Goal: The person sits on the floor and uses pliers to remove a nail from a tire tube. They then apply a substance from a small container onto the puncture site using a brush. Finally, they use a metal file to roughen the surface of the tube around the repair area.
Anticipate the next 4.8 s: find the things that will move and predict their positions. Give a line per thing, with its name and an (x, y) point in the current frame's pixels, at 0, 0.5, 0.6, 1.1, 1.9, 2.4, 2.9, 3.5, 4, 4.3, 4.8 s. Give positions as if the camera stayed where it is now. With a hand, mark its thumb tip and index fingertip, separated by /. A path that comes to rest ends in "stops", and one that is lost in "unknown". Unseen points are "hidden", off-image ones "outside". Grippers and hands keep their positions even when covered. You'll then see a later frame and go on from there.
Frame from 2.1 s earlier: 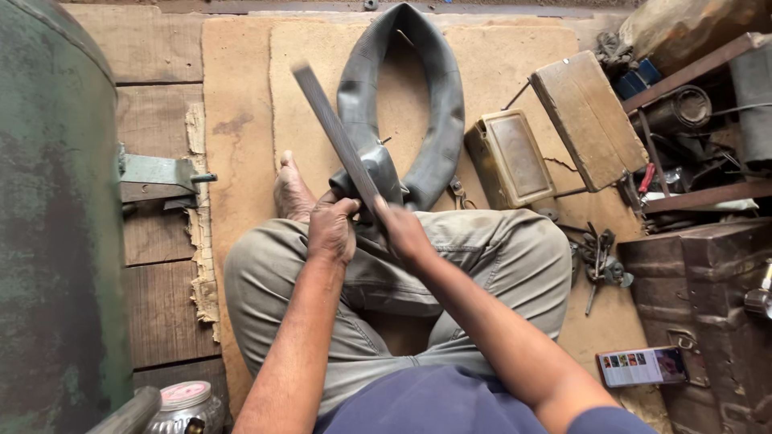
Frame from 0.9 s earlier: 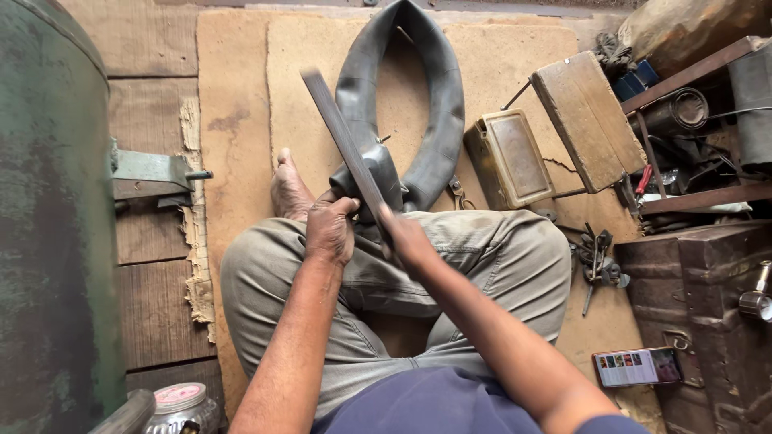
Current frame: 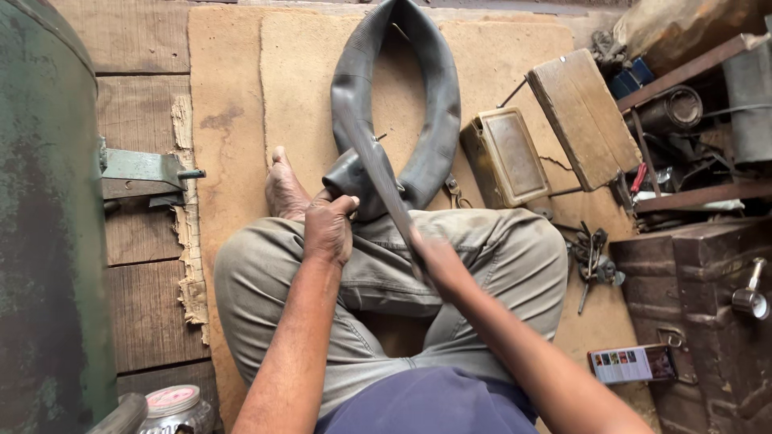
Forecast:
long flat metal file: (378, 175) (360, 128) (378, 171) (355, 121) (383, 209) (358, 153) (335, 122) (330, 139) (347, 173) (378, 176) (341, 128)
gray rubber inner tube: (361, 133) (355, 138) (356, 133) (352, 138) (356, 137) (351, 142) (357, 140) (356, 144) (362, 146) (353, 146) (359, 143)
right hand: (413, 231)/(417, 265) (391, 190)/(383, 213) (406, 242)/(401, 227) (386, 189)/(379, 215) (426, 257)/(432, 287) (398, 208)/(404, 240) (374, 184)/(371, 208) (371, 195)/(371, 220) (385, 229)/(392, 261) (420, 231)/(419, 258) (378, 190)/(378, 214)

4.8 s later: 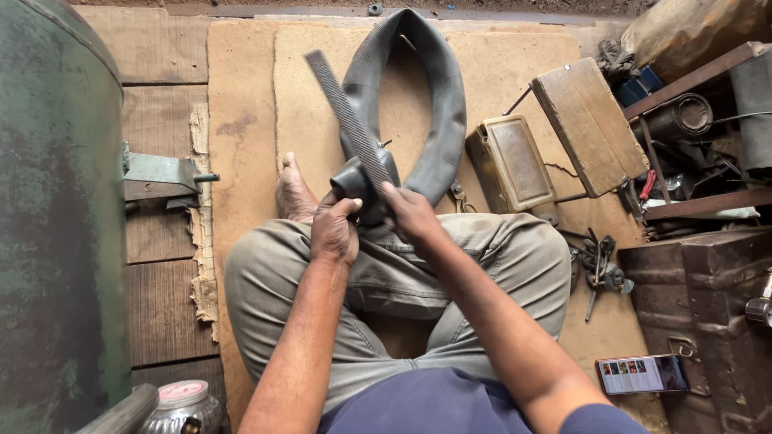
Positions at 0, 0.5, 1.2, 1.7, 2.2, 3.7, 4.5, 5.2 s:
long flat metal file: (352, 125) (344, 141) (373, 154) (373, 145) (376, 154) (372, 170) (361, 128) (368, 128)
gray rubber inner tube: (370, 140) (371, 145) (368, 120) (370, 106) (370, 124) (374, 139) (362, 145) (363, 140)
left hand: (357, 203)/(357, 180) (360, 205)/(363, 180) (333, 172)/(354, 166) (338, 164)/(358, 157) (351, 176)/(362, 167) (372, 203)/(369, 181) (367, 204)/(365, 176) (367, 198)/(362, 174)
right hand: (387, 186)/(387, 211) (383, 196)/(384, 223) (423, 200)/(427, 222) (422, 192)/(420, 208) (417, 202)/(415, 219) (411, 227)/(409, 199) (392, 183)/(392, 161) (400, 183)/(401, 160)

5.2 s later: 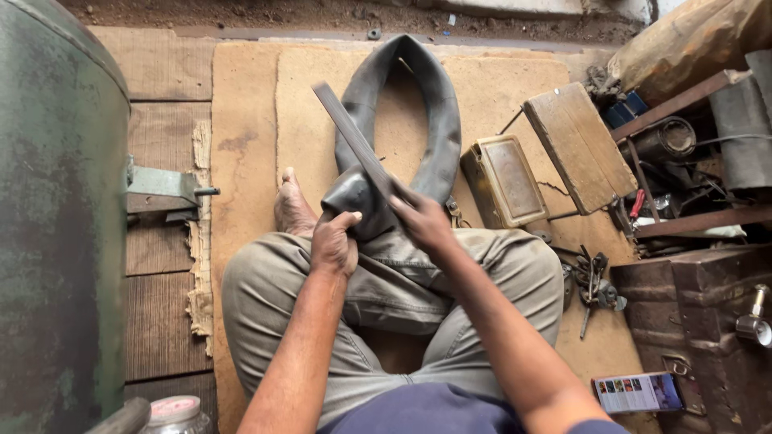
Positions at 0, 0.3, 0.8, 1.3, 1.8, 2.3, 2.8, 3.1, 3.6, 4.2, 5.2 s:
long flat metal file: (359, 148) (382, 210) (379, 204) (373, 172) (343, 162) (364, 194) (390, 214) (342, 161) (366, 191) (374, 197) (633, 181)
right hand: (390, 200)/(392, 179) (430, 269)/(424, 245) (426, 254)/(420, 228) (410, 234)/(408, 208) (377, 208)/(377, 183) (406, 249)/(404, 222) (435, 270)/(427, 246) (374, 207)/(372, 181) (406, 240)/(402, 217) (418, 255)/(414, 231) (614, 197)/(590, 209)

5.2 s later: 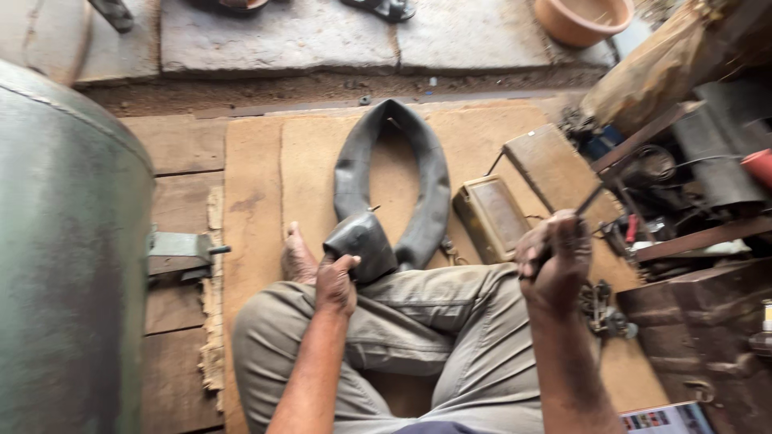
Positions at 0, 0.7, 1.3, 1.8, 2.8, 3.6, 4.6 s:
long flat metal file: (584, 207) (628, 126) (670, 134) (595, 93) (413, 182) (487, 164) (417, 193)
left hand: (357, 258)/(351, 233) (347, 257)/(342, 231) (344, 257)/(340, 231) (340, 253)/(336, 226) (341, 256)/(338, 234) stops
right hand: (569, 223)/(552, 235) (503, 207)/(513, 211) (566, 171)/(573, 157) (499, 194)/(491, 175) (415, 250)/(405, 254) (470, 224)/(452, 237) (430, 250)/(425, 265)

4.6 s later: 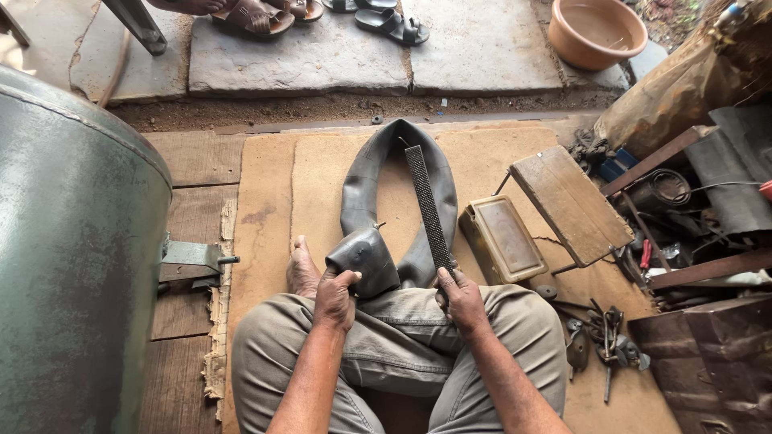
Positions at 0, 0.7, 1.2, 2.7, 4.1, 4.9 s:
long flat metal file: (429, 213) (716, 147) (448, 185) (411, 237) (392, 245) (399, 266)
left hand: (358, 275)/(356, 251) (358, 276)/(356, 249) (359, 276)/(356, 248) (366, 274)/(364, 250) (365, 278)/(365, 258) (373, 277)/(372, 258)
right hand: (443, 271)/(438, 286) (630, 177)/(657, 145) (458, 260)/(448, 266) (443, 294)/(443, 266) (434, 297)/(431, 272) (438, 318)/(433, 296)

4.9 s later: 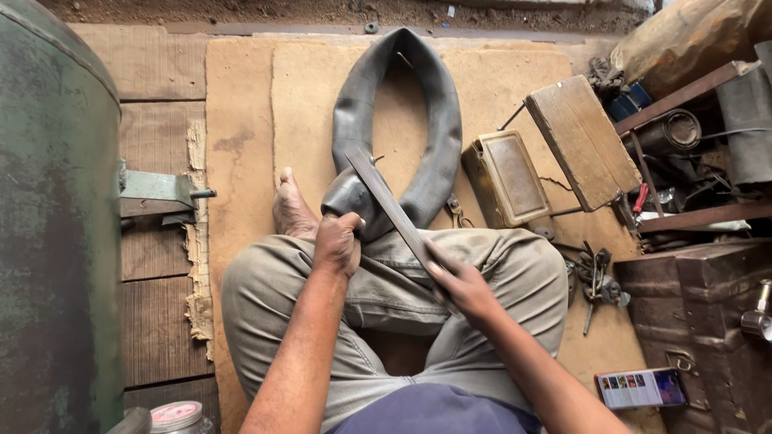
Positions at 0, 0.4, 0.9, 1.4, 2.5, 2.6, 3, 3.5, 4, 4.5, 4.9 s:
long flat metal file: (391, 210) (385, 176) (370, 130) (363, 161) (380, 205) (365, 169) (392, 227) (383, 198) (373, 145) (373, 137) (418, 152)
gray rubber inner tube: (355, 154) (358, 160) (360, 161) (356, 163) (360, 155) (357, 164) (357, 156) (356, 165) stops
left hand: (362, 221)/(361, 200) (361, 219)/(360, 199) (367, 222)/(368, 200) (365, 223)/(365, 207) (367, 225)/(366, 211) (365, 227)/(365, 210) (363, 225)/(360, 213) (362, 222)/(358, 203) (363, 227)/(362, 208) (365, 233)/(368, 214) (332, 205)/(350, 198)
right hand: (431, 265)/(425, 241) (412, 230)/(410, 206) (392, 195)/(393, 175) (385, 222)/(386, 201) (411, 268)/(410, 242) (393, 233)/(392, 210) (426, 287)/(419, 261) (409, 255)/(409, 229) (387, 210)/(390, 189) (386, 201)/(388, 180) (420, 211)/(417, 220)

